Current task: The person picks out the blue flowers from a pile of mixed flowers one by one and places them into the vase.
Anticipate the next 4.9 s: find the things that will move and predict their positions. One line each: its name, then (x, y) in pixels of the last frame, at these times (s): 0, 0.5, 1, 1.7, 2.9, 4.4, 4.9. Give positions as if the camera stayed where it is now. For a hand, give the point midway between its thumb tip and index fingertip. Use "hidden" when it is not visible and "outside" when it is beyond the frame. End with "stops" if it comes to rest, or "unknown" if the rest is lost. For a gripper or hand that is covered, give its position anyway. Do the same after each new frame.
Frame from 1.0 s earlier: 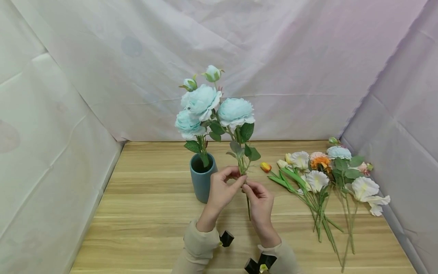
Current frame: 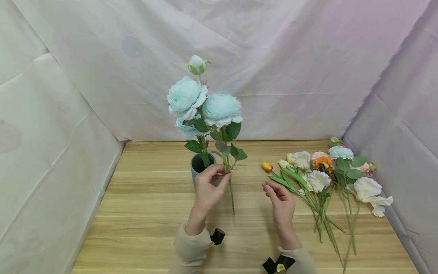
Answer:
light blue peony stem with two blooms and a bud: (214, 126) (182, 116) (152, 92) (124, 64) (136, 68) (151, 89) (154, 96)
left hand: (230, 174) (209, 168) (190, 152) (176, 130) (181, 129) (185, 139) (185, 143)
right hand: (268, 185) (301, 186) (310, 189) (313, 191) (328, 194) (349, 198) (354, 196)

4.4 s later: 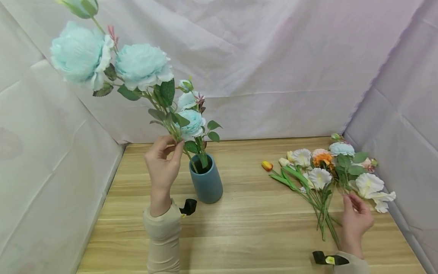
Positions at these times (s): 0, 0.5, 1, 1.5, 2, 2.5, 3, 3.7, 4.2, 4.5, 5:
light blue peony stem with two blooms and a bud: (145, 91) (149, 98) (149, 100) (149, 100) (149, 100) (149, 99) (150, 100) (157, 104) (164, 108) (165, 109) (167, 112)
light blue peony stem with two blooms and a bud: (344, 164) (344, 164) (344, 164) (344, 163) (346, 163) (353, 160) (348, 145) (332, 131) (324, 129) (315, 131) (309, 132)
left hand: (181, 140) (182, 144) (182, 144) (182, 145) (182, 144) (182, 145) (182, 146) (184, 149) (187, 149) stops
right hand: (351, 195) (355, 193) (356, 200) (355, 200) (356, 197) (361, 197) (351, 188) (331, 177) (323, 178) (317, 180) (314, 181)

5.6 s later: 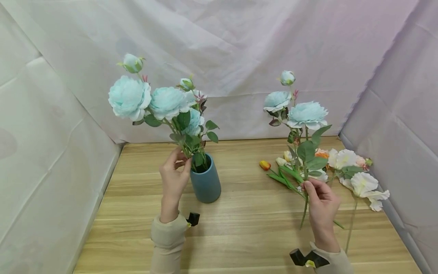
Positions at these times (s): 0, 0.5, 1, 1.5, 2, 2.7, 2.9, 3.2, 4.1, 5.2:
light blue peony stem with two blooms and a bud: (164, 119) (168, 128) (167, 131) (160, 134) (161, 137) stops
light blue peony stem with two blooms and a bud: (301, 134) (296, 135) (295, 135) (295, 135) (295, 135) (290, 135) (287, 134) (284, 132) (276, 125) (262, 129)
left hand: (188, 153) (190, 158) (192, 164) (193, 168) (193, 164) (192, 176) (200, 180) (228, 181) (255, 184) (262, 192)
right hand: (307, 182) (303, 182) (304, 183) (304, 183) (303, 183) (298, 182) (295, 182) (290, 180) (276, 175) (264, 177)

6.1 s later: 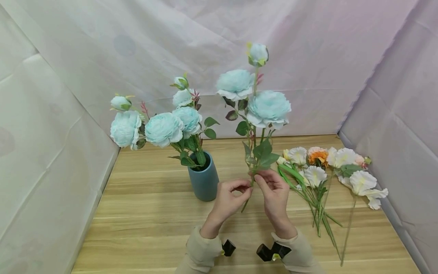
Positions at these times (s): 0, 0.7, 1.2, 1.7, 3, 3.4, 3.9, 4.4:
light blue peony stem with two blooms and a bud: (258, 129) (224, 106) (188, 66) (179, 63) (182, 92) (180, 98) (167, 103) (167, 122)
left hand: (252, 189) (229, 172) (212, 151) (202, 141) (199, 152) (199, 154) (198, 156) (202, 160)
right hand: (256, 174) (248, 172) (229, 168) (217, 165) (207, 163) stops

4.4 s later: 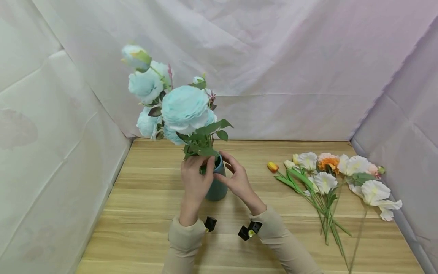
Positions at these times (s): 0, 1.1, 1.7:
light blue peony stem with two blooms and a bud: (180, 120) (190, 151) (200, 156)

